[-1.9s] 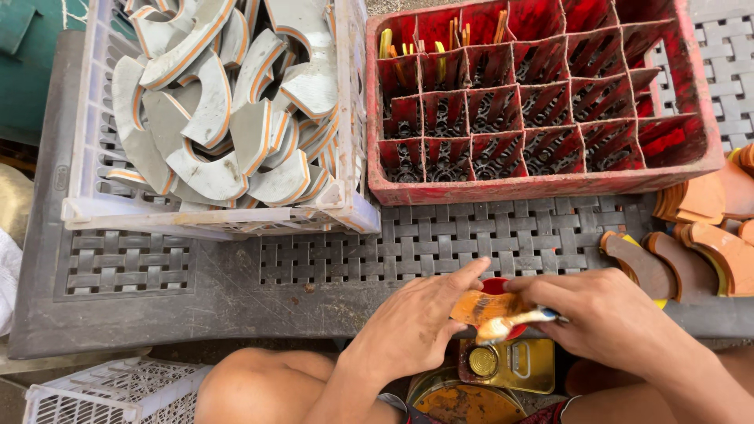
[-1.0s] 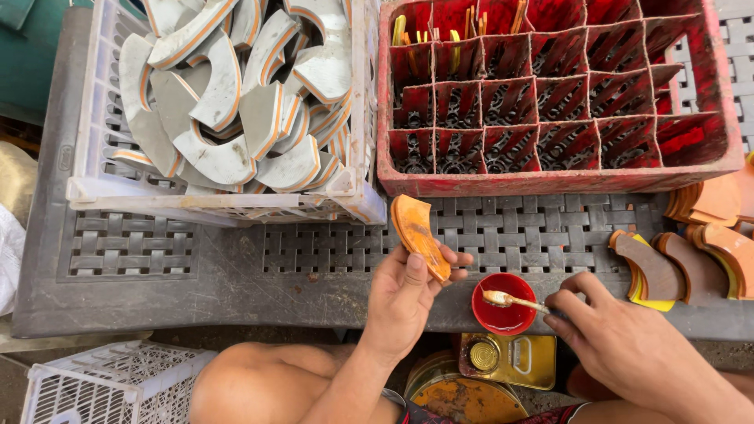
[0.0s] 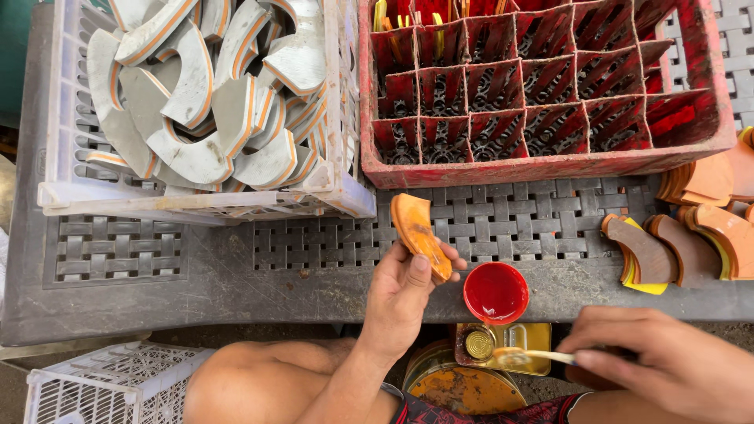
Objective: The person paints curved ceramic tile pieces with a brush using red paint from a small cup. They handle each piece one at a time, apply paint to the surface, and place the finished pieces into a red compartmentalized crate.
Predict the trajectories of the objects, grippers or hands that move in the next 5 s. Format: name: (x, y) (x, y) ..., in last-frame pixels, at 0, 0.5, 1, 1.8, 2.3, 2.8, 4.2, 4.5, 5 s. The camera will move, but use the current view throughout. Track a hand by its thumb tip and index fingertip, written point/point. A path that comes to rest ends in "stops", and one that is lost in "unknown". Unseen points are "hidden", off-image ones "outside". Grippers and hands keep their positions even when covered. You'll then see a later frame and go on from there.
toothbrush with blue and white handle: (542, 355) (525, 274) (542, 245) (536, 226) (547, 247) (535, 264) (572, 198) (592, 173) (540, 291)
curved orange piece with dark smudges: (419, 237) (486, 279) (474, 279) (475, 285) (476, 251) (478, 248) (468, 247) (468, 249) (454, 242)
left hand: (422, 257)/(441, 245) (465, 297)/(499, 296) (457, 305)/(494, 296) (462, 318)/(500, 300) (459, 279)/(452, 245) (456, 278)/(451, 245) (450, 277)/(438, 246) (452, 280)/(438, 250) (444, 271)/(471, 247)
right hand: (594, 358)/(575, 352) (553, 279)/(547, 261) (551, 265)/(548, 246) (553, 249)/(554, 229) (578, 262)/(581, 241) (560, 271)/(560, 250) (575, 235)/(577, 211) (591, 205)/(615, 185) (468, 301)/(488, 271)

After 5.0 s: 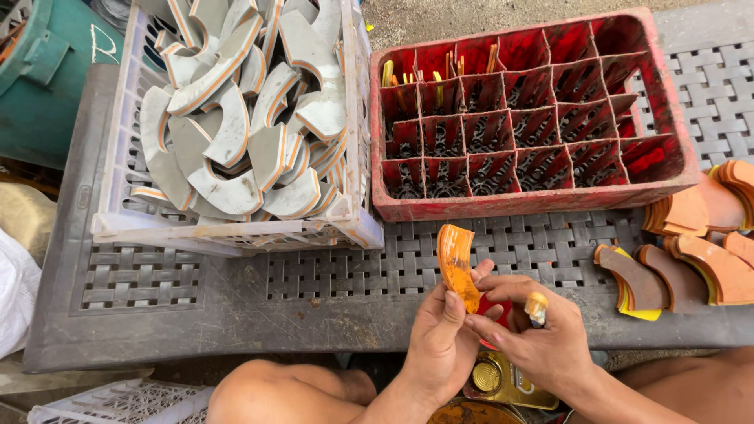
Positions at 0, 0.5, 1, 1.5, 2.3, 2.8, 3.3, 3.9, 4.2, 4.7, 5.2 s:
toothbrush with blue and white handle: (537, 313) (566, 277) (584, 258) (585, 218) outside outside (493, 18) (475, 55) (481, 39) (602, 259) (624, 250)
curved orange piece with dark smudges: (457, 269) (452, 265) (457, 254) (459, 241) (479, 39) (485, 44) (480, 67) (483, 73) stops
left hand: (449, 294)/(473, 273) (451, 283)/(472, 256) (454, 273)/(477, 247) (450, 275)/(482, 242) (515, 308)/(524, 306) (512, 308)/(518, 304) (512, 308)/(517, 305) (512, 311)/(516, 308) (516, 305)/(523, 308) (549, 359)/(551, 354) (571, 385)/(569, 379)
right hand: (472, 324)/(489, 296) (487, 301)/(495, 271) (492, 274)/(497, 250) (495, 247)/(496, 225) (492, 13)/(498, 7) (492, 12)/(497, 7) (485, 70)/(486, 61) (491, 76)/(481, 66) (488, 65)/(492, 47) (612, 277)/(619, 261) (623, 270)/(641, 262)

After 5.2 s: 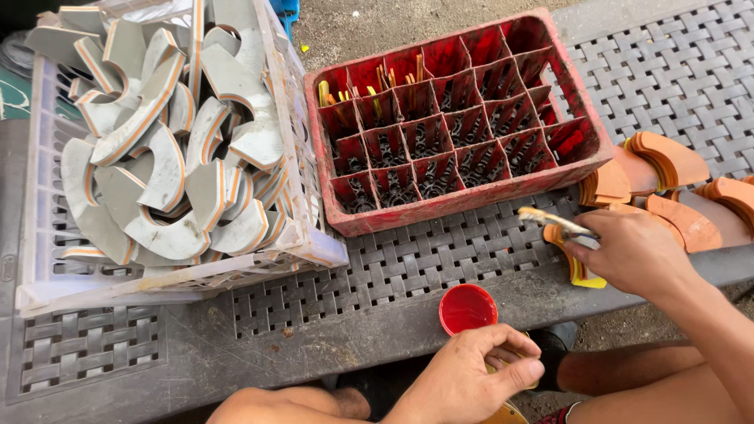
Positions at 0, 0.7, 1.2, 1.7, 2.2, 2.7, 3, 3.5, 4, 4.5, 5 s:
toothbrush with blue and white handle: (565, 225) (559, 209) (520, 221) (502, 248) (500, 317) (502, 326) (507, 343) (554, 258) (475, 292) (493, 271) (493, 283)
curved orange piece with brown face: (577, 251) (475, 262) (464, 256) (412, 267) (401, 270) (399, 268) (398, 270) (439, 279) (440, 285) (440, 293) (432, 291)
left hand: (533, 365)/(533, 359) (467, 285)/(462, 272) (473, 275)/(453, 264) (425, 300)/(407, 292) (413, 305)/(397, 293) (416, 304)/(395, 287) (418, 302)/(395, 286) (431, 309)/(428, 280) (429, 319)/(433, 275) (426, 334)/(431, 284) (423, 332)/(423, 280)
right hand: (568, 244)/(583, 234) (508, 241)/(501, 232) (477, 249)/(472, 220) (511, 269)/(505, 229) (530, 330)/(507, 309) (536, 340)/(515, 320) (541, 356)/(524, 346) (576, 278)/(560, 261) (502, 301)/(482, 279) (510, 288)/(494, 263) (504, 285)/(490, 262)

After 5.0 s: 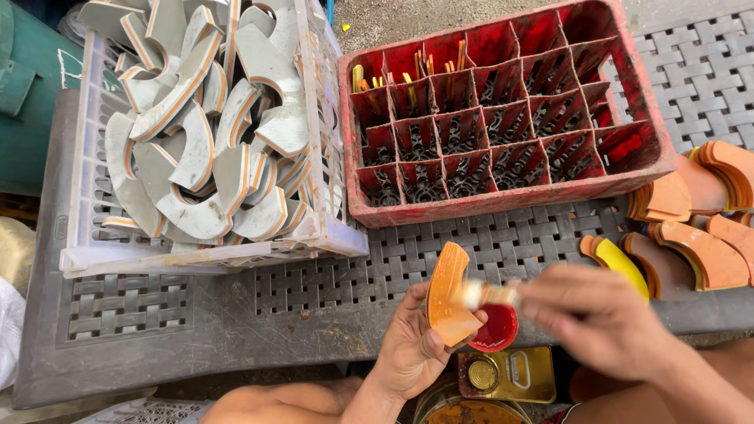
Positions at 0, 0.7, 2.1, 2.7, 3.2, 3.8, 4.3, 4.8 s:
toothbrush with blue and white handle: (512, 296) (533, 241) (512, 274) (501, 268) (519, 333) (545, 311) (524, 308) (532, 323)
curved orange piece with brown face: (449, 294) (455, 285) (456, 286) (445, 281) (469, 307) (464, 292) (382, 260) (393, 266)
left hand: (434, 337)/(440, 283) (465, 333)/(445, 280) (446, 320)/(435, 275) (451, 317)/(414, 271) (447, 337)/(448, 274) (468, 323)/(473, 276) (383, 279)/(401, 264) (394, 281)/(409, 269)
right hand: (524, 299)/(512, 273) (554, 263)/(550, 236) (538, 278)/(528, 253) (522, 294)/(510, 275) (536, 320)/(515, 283) (495, 334)/(519, 310) (546, 331)/(543, 297) (563, 349)/(551, 327)

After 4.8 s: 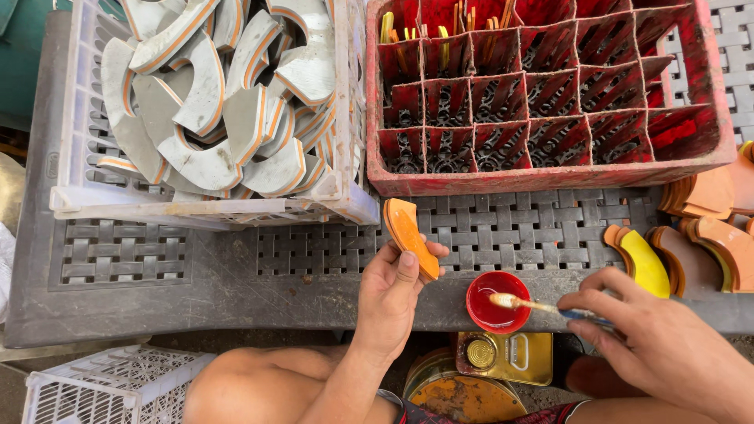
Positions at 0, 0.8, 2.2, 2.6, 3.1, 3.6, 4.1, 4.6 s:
toothbrush with blue and white handle: (545, 307) (670, 258) (545, 260) (551, 220) (521, 250) (517, 271) (537, 259) (533, 258)
curved orange piece with brown face: (410, 238) (463, 263) (466, 277) (469, 281) (480, 247) (478, 248) (486, 261) (470, 248)
left hand: (410, 254)/(425, 242) (448, 274)/(475, 271) (451, 296)/(486, 288) (461, 300)/(488, 289) (465, 278)/(452, 244) (461, 275)/(449, 245) (466, 285)/(460, 254) (456, 276)/(444, 248)
right hand: (576, 336)/(565, 313) (643, 286)/(628, 261) (554, 271)/(550, 242) (572, 238)/(580, 217) (545, 276)/(542, 254) (552, 277)/(547, 253) (565, 266)/(562, 242) (547, 265)/(547, 248)

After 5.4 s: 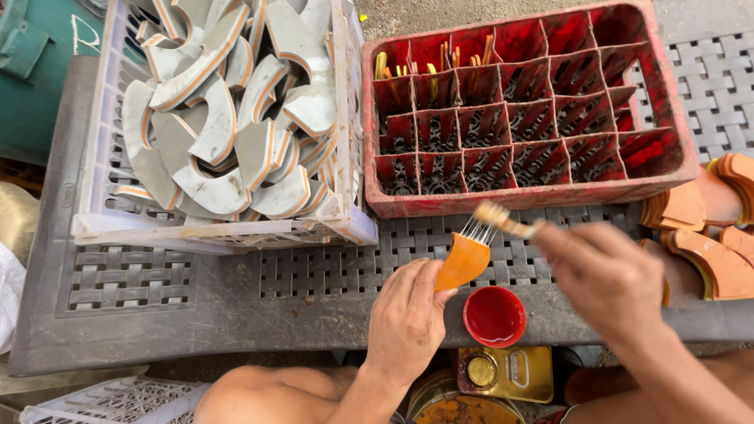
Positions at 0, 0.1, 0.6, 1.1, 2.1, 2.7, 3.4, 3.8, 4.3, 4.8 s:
toothbrush with blue and white handle: (524, 231) (578, 196) (522, 297) (578, 281) outside (508, 33) (503, 30) outside (586, 257) (585, 251)
curved orange piece with brown face: (463, 263) (457, 268) (450, 272) (451, 265) (508, 30) (487, 59) (486, 57) (497, 50) stops
left hand: (450, 293)/(435, 263) (451, 294)/(432, 264) (450, 292)/(469, 268) (455, 284)/(471, 258) (510, 306)/(527, 299) (502, 306)/(518, 301) (503, 311)/(519, 306) (516, 311)/(529, 311) (554, 357)/(561, 348) (564, 370)/(566, 361)
right hand: (547, 248)/(545, 230) (585, 220)/(599, 197) (473, 323)/(490, 299) (491, 294)/(495, 267) (526, 17)/(533, 12) (505, 62)/(505, 50) (502, 45)/(504, 35) (553, 40)/(557, 22) (610, 271)/(624, 260) (604, 270)/(620, 253)

